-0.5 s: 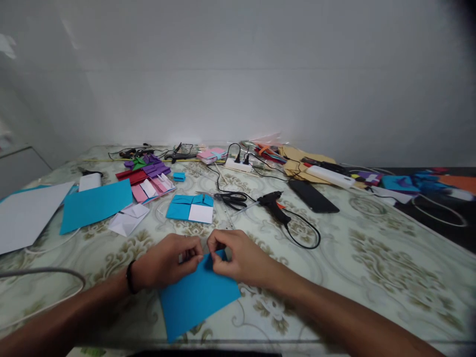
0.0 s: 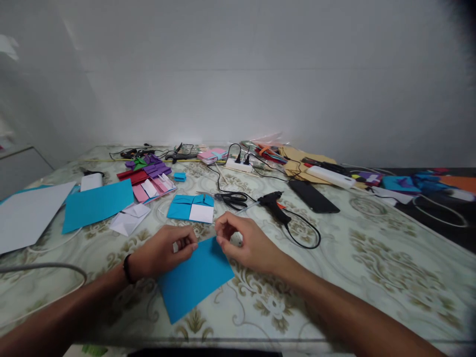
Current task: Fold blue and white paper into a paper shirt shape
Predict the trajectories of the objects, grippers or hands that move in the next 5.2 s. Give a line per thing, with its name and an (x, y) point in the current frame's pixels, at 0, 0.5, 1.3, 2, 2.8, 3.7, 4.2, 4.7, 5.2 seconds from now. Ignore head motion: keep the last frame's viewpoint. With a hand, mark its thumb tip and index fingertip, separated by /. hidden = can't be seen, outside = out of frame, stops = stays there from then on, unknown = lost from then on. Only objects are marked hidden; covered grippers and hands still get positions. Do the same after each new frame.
folded blue paper sheet: (195, 278) (189, 295) (204, 266) (215, 239) (216, 253) (215, 273) (212, 279) (207, 282) (195, 252)
left hand: (195, 245)/(191, 252) (199, 251)/(202, 255) (189, 242)/(191, 247) (184, 230)/(183, 235) (186, 231)/(184, 237) (191, 239)/(195, 242) (197, 248)/(195, 254) (193, 249)/(191, 256) (180, 231)/(175, 239)
right hand: (221, 242)/(219, 238) (207, 253)/(208, 256) (218, 227)/(220, 232) (230, 208)/(232, 214) (222, 230)/(222, 235) (214, 246)/(216, 250) (214, 252)/(213, 256) (216, 256)/(215, 258) (224, 236)/(223, 239)

